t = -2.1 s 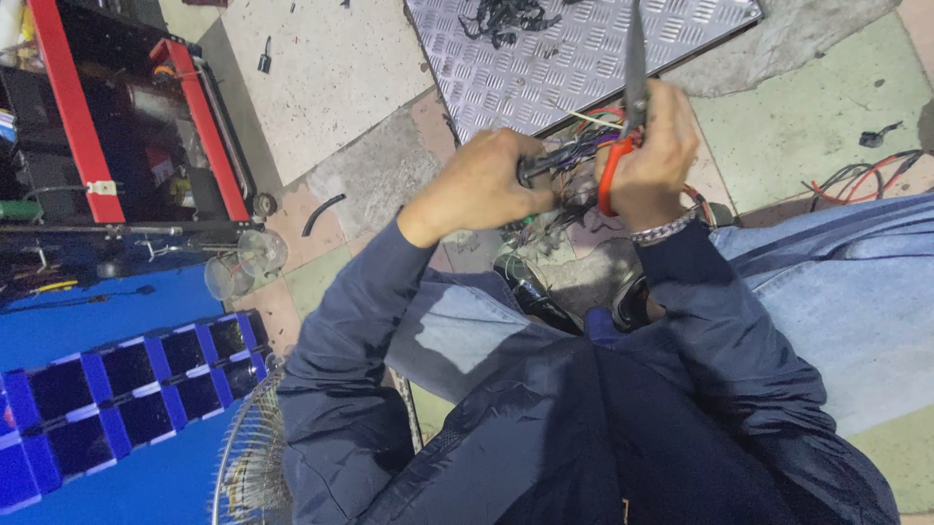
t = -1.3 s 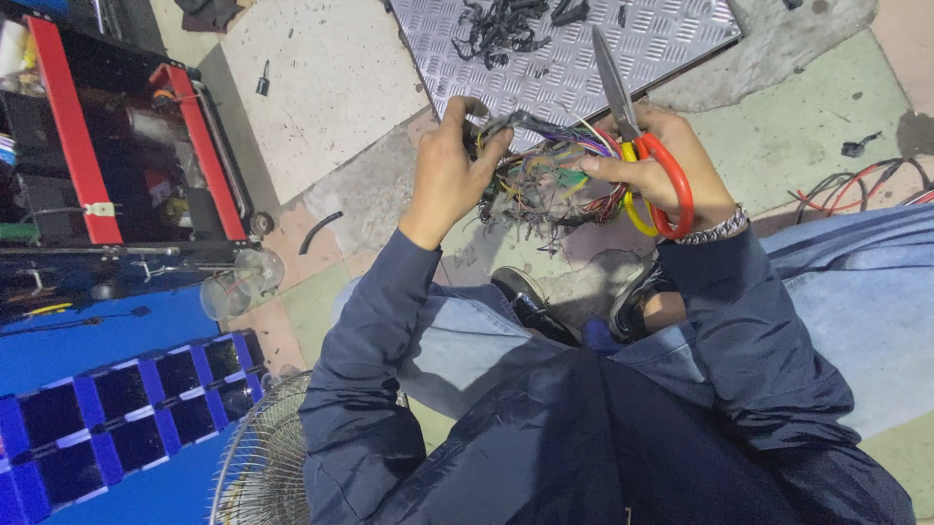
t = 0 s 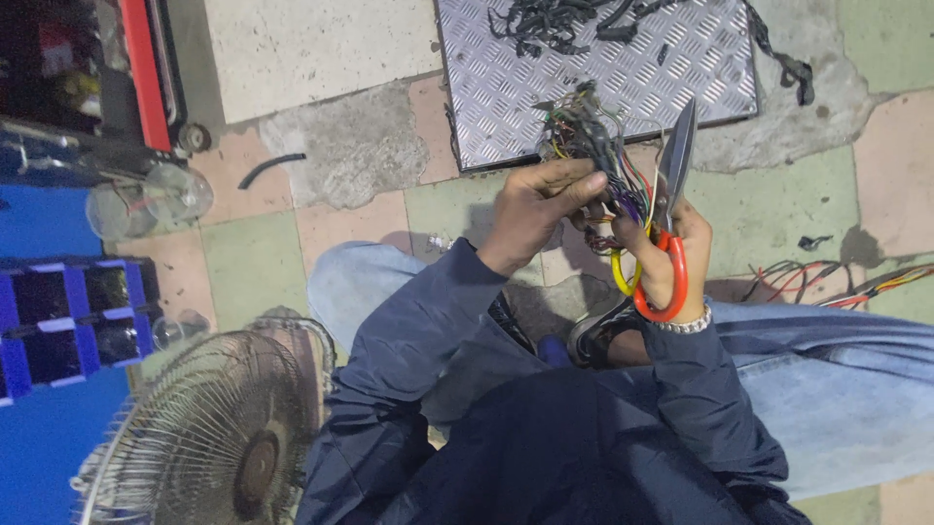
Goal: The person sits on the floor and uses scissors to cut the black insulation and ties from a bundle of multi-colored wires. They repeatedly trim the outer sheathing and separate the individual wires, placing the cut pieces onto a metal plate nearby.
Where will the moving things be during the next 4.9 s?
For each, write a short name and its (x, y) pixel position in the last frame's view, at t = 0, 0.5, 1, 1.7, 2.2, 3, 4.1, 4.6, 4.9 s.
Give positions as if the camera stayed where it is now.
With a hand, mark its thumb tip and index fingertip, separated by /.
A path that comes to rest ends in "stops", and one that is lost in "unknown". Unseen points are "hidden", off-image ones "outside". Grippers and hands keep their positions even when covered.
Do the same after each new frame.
scissors with red and yellow handles: (663, 222) (641, 227) (654, 225) (621, 273) (624, 278) (671, 239) (658, 187) (675, 168) (881, 105)
bundle of multi-colored wires: (595, 163) (578, 161) (523, 144) (534, 134) (541, 134) (551, 169) (568, 171) (600, 187) (572, 204)
left hand: (598, 179)/(594, 167) (589, 167)/(596, 156) (575, 174)/(554, 152) (574, 198)/(567, 160) (578, 208)/(574, 168) (585, 212)/(584, 186) (589, 227)/(589, 198) (582, 212)/(590, 177) (545, 210)/(568, 186)
right hand: (620, 211)/(632, 199) (608, 212)/(606, 222) (651, 229)/(638, 204) (632, 282)/(586, 273) (633, 286)/(591, 285) (631, 248)/(641, 222) (606, 190)/(630, 166) (639, 159)/(667, 141) (823, 101)/(850, 82)

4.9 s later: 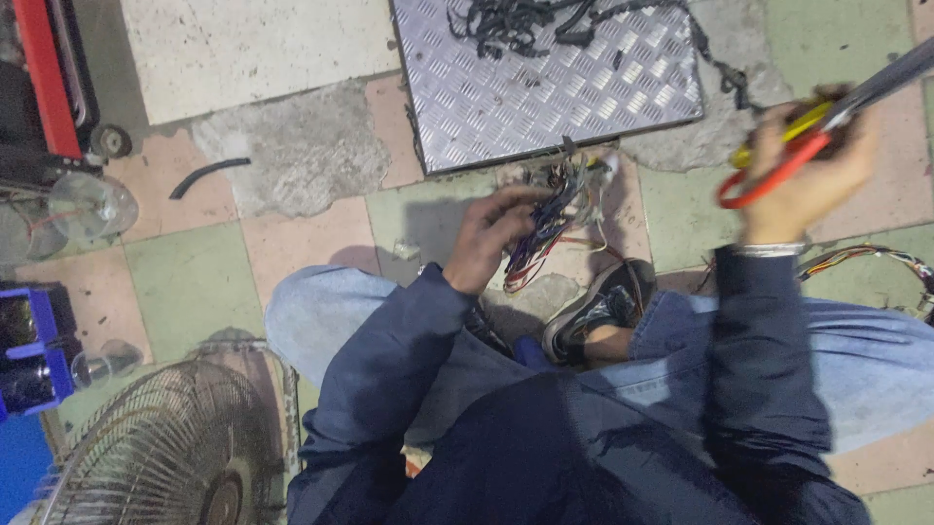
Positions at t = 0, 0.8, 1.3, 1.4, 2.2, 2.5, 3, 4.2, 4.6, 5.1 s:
scissors with red and yellow handles: (832, 117) (613, 177) (580, 209) (600, 207) (619, 213) (633, 203) (662, 196) (686, 162) (737, 148) (790, 158)
bundle of multi-colored wires: (559, 211) (557, 176) (552, 179) (560, 180) (573, 207) (555, 208) (557, 198) (596, 207) (625, 174) (640, 181)
left hand: (532, 218)/(553, 193) (561, 191)/(553, 181) (544, 213)/(541, 208) (552, 202)/(548, 199) (585, 222)/(589, 202) (462, 55)/(480, 65) (514, 57)/(496, 89) (608, 222)/(623, 151) (605, 209)/(617, 192) (587, 193)/(590, 157)
right hand: (780, 112)/(806, 95) (564, 211)/(587, 177) (549, 233)/(578, 186) (560, 229)/(590, 184) (573, 251)/(592, 201) (588, 237)/(607, 201) (615, 230)/(626, 195) (620, 187)/(665, 158) (655, 162)/(714, 146) (709, 177)/(754, 144)

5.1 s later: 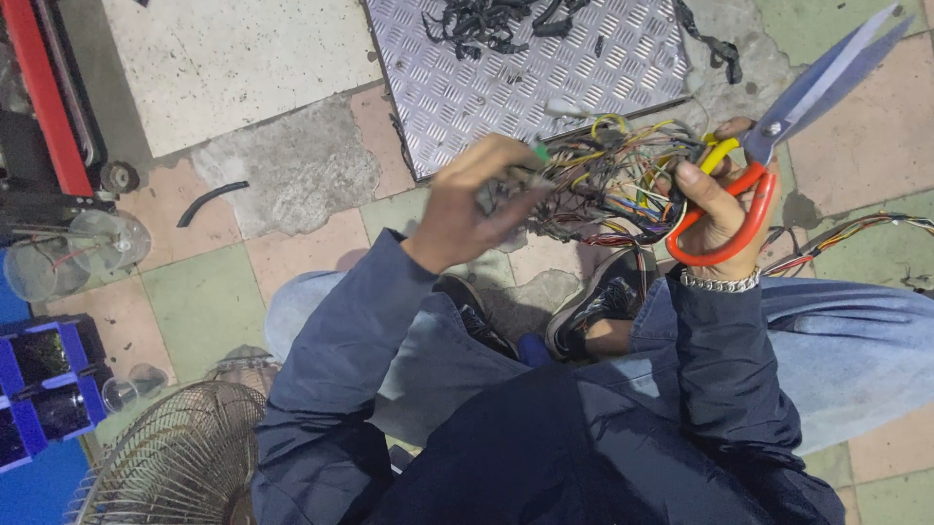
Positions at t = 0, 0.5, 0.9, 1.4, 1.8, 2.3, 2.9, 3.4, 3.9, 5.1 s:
scissors with red and yellow handles: (762, 140) (750, 133) (769, 126) (785, 135) (561, 218) (639, 174) (663, 152) (705, 152) (628, 200) (575, 240)
bundle of multi-colored wires: (606, 178) (618, 185) (629, 179) (540, 162) (513, 164) (467, 140) (585, 171) (602, 165) (548, 151) (532, 136)
left hand: (549, 197)/(548, 160) (552, 197)/(555, 183) (540, 238)/(557, 194) (505, 113)/(515, 126) (462, 108)/(473, 137) (325, 32)/(313, 49) (575, 222)/(580, 205) (599, 207)/(592, 199) (560, 193)/(563, 173) (546, 184)/(538, 162)
right hand: (680, 167)/(725, 128) (695, 166)/(720, 131) (716, 147)/(740, 117) (743, 113)/(783, 104) (532, 203)/(517, 173) (615, 211)/(628, 168) (615, 185)/(643, 149) (628, 182)/(664, 153) (628, 228)/(602, 217) (603, 258)/(560, 253)

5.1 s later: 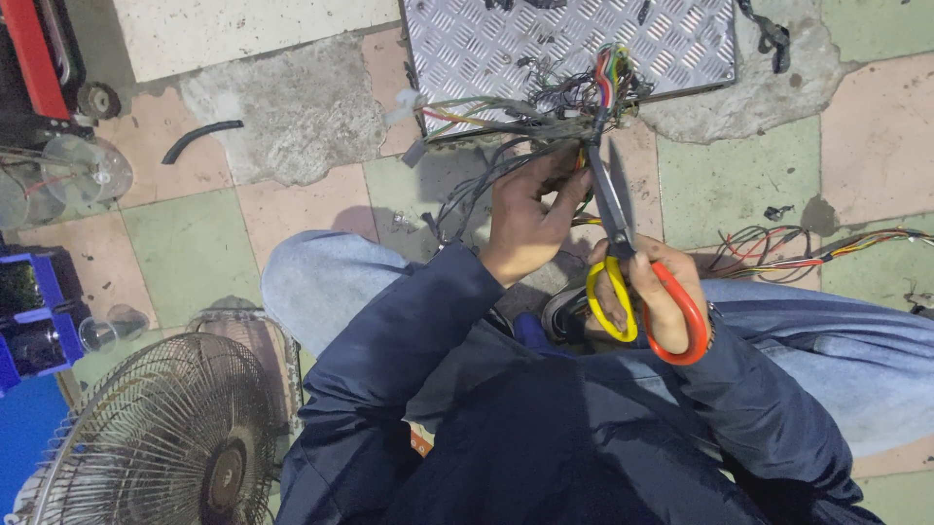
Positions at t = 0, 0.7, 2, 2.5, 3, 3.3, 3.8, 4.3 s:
scissors with red and yellow handles: (620, 245) (610, 244) (649, 207) (721, 135) (701, 148) stops
bundle of multi-colored wires: (576, 117) (585, 126) (594, 170) (602, 164) (614, 158) (614, 164) (613, 158) (633, 189)
left hand: (584, 172)/(578, 146) (584, 182)/(578, 154) (583, 194)/(581, 189) (559, 172)/(553, 183) (577, 169)/(572, 195) (581, 167)/(573, 191) (582, 179)/(577, 181) (595, 226)/(599, 219)
right hand: (637, 262)/(587, 249) (604, 242)/(589, 272) (597, 222)/(628, 189) (701, 148)/(728, 129) (591, 167)/(586, 196) (591, 166)/(585, 206) (603, 180)/(610, 199) (651, 255)/(677, 282)

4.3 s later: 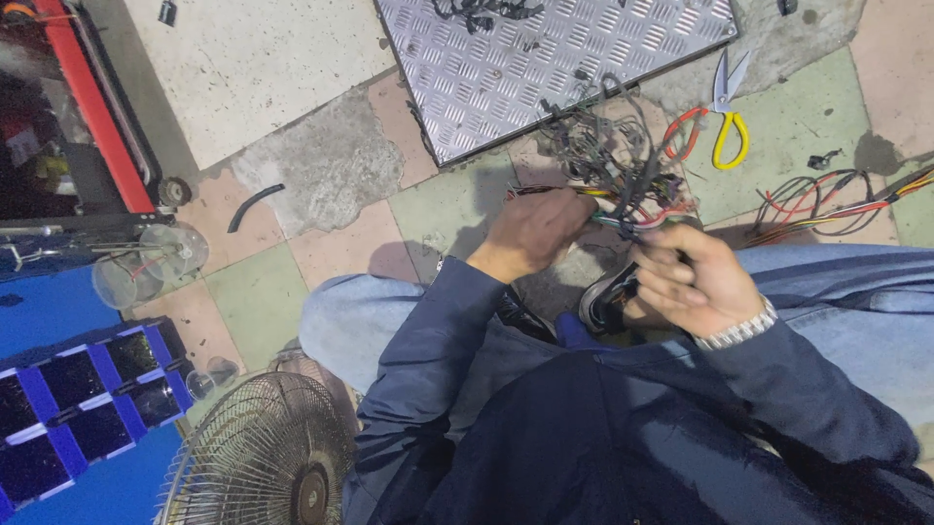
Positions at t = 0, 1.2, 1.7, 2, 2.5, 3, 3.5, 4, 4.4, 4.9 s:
scissors with red and yellow handles: (718, 109) (718, 109) (718, 109) (718, 109) (707, 109) (687, 109) (560, 273) (553, 271) (592, 232) (757, 101)
bundle of multi-colored wires: (613, 172) (559, 151) (552, 138) (539, 139) (525, 139) (519, 154) (513, 155) (499, 159) (530, 178) (507, 160)
left hand: (585, 214)/(589, 207) (503, 166)/(509, 172) (500, 155)/(497, 189) (498, 154)/(509, 189) (513, 172)/(520, 184) (531, 190)/(542, 178) (536, 192)/(538, 183) (534, 193)/(533, 199) (561, 228)/(566, 203) (526, 190)/(537, 158)
right hand: (643, 233)/(675, 255) (678, 33)/(690, 55) outside/(641, 17) (648, 31)/(661, 23) (703, 130)/(756, 104) (682, 124)/(684, 124) (633, 295)/(567, 278) (619, 278)/(556, 286) (629, 245)/(586, 251) (728, 114)/(786, 88)

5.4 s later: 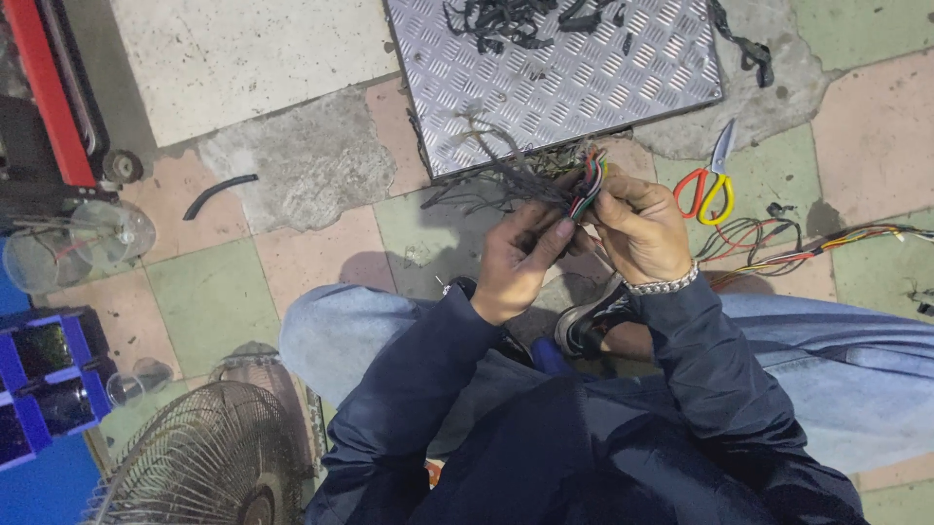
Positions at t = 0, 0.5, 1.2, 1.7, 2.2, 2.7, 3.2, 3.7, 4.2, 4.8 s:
bundle of multi-colored wires: (569, 187) (559, 188) (569, 189) (609, 174) (607, 189) (605, 201) (633, 194) (681, 178) (650, 198) (649, 202)
left hand: (573, 220)/(577, 222) (559, 214)/(568, 217) (563, 206)/(541, 215) (556, 203)/(539, 215) (554, 188)/(558, 219) (564, 199)/(564, 195) (590, 267)/(579, 289) (504, 188)/(503, 179) (544, 135)/(595, 110) (620, 197)/(636, 185)
right hand: (594, 202)/(587, 197) (584, 194)/(592, 201) (578, 225)/(555, 186) (584, 179)/(589, 163) (598, 193)/(586, 160) (591, 201)/(586, 175) (595, 214)/(599, 194) (686, 157)/(671, 136) (668, 205)/(644, 172) (640, 226)/(642, 175)

